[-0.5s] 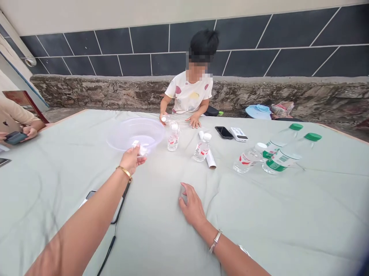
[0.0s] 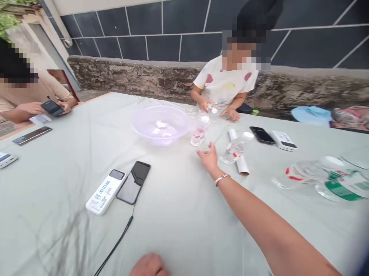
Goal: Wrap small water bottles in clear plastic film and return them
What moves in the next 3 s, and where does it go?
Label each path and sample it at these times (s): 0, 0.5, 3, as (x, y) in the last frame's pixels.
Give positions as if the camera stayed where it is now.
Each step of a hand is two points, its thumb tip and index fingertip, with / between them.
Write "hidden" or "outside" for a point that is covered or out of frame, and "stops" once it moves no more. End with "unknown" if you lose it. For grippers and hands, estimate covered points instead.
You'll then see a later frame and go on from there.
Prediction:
small water bottle with red label: (199, 132) (203, 142) outside
black phone with wrist strap: (134, 182) (129, 176) outside
right hand: (199, 151)/(211, 144) (194, 152)/(201, 150) unknown

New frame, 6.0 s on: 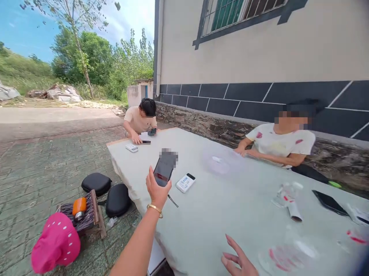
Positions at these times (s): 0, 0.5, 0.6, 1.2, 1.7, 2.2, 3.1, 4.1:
small water bottle with red label: (287, 255) (287, 255) (287, 255) (287, 255) (282, 255) (268, 256) outside outside
black phone with wrist strap: (165, 167) (203, 186) (204, 186) (203, 192) stops
piece of clear plastic film: hidden hidden hidden (280, 245) (268, 232) (256, 233) (268, 263) (266, 270)
left hand: (167, 179)/(149, 165) (201, 195)/(192, 179) (202, 194)/(193, 178) (234, 229)/(231, 215) (281, 260)/(268, 246) (257, 236)/(260, 243) (255, 253)/outside outside/(261, 270)
right hand: (228, 254)/(226, 238) outside outside outside outside outside (289, 268)/(282, 270) outside

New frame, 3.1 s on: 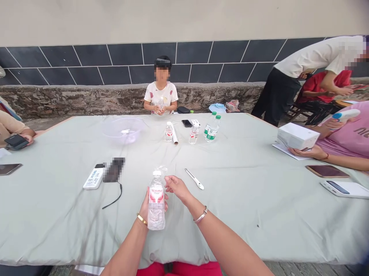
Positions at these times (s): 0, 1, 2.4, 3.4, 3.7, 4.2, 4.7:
small water bottle with red label: (156, 201) (159, 199) (157, 195) (144, 193) (149, 192) (150, 193) (156, 193)
piece of clear plastic film: (160, 184) (162, 188) (163, 202) (166, 196) (169, 195) (168, 195) (160, 209)
left hand: (150, 186)/(163, 195) (161, 191)/(161, 190) (158, 191)/(152, 180) (137, 191)/(139, 196) (140, 190)/(142, 196) (139, 189)/(139, 196) (132, 189)/(128, 191)
right hand: (166, 178)/(166, 181) (167, 187)/(170, 196) (174, 198)/(176, 206) (192, 187)/(193, 185) (151, 189)/(158, 184) (148, 195)/(153, 188) (159, 194)/(157, 190)

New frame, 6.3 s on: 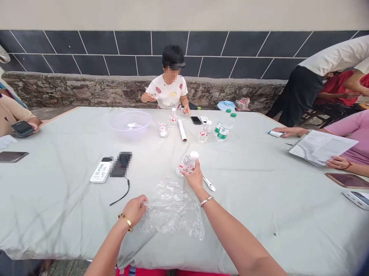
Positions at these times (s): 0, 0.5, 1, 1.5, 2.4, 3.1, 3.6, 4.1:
small water bottle with red label: (188, 163) (188, 161) (188, 156) (188, 158) (188, 158) (188, 156) (177, 134) (175, 128)
piece of clear plastic film: (172, 209) (172, 207) (170, 207) (145, 209) (148, 211) (161, 187) (165, 189) (167, 191)
left hand: (142, 206)/(146, 205) (143, 205)/(146, 206) (141, 202)/(145, 200) (140, 192)/(138, 196) (150, 201)/(149, 200) (162, 178)/(159, 180) (167, 185)/(164, 188) (173, 190)/(166, 192)
right hand: (181, 171)/(193, 157) (182, 169)/(193, 156) (184, 165)/(198, 152) (163, 211)/(157, 209) (153, 215)/(151, 208) (183, 164)/(190, 158) (174, 141)/(182, 137) (174, 141)/(181, 135)

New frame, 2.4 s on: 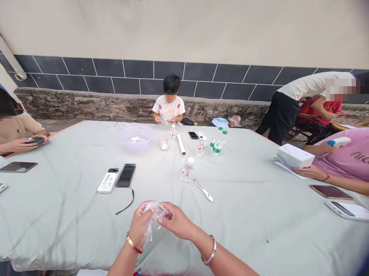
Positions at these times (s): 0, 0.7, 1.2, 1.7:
small water bottle with red label: (187, 170) (187, 168) (177, 148) (174, 142)
piece of clear plastic film: (154, 217) (163, 197) (167, 200) (169, 202)
left hand: (156, 207)/(154, 207) (164, 188)/(161, 190) (169, 195)/(165, 198) (174, 200)/(168, 203)
right hand: (159, 220)/(157, 215) (183, 176)/(189, 170) (174, 155)/(181, 150) (174, 154)/(180, 149)

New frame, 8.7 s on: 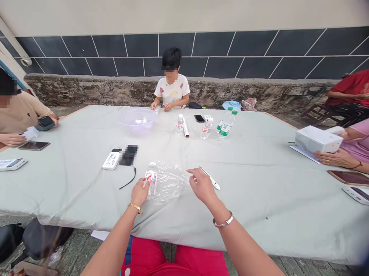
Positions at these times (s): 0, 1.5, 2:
small water bottle with red label: (151, 179) (169, 184) (172, 184)
piece of clear plastic film: (169, 182) (175, 186) (170, 186)
left hand: (147, 179)/(145, 180) (154, 186)/(159, 183) (154, 189)/(158, 189)
right hand: (192, 177)/(184, 171) (166, 180)/(169, 183) (171, 184)/(170, 185)

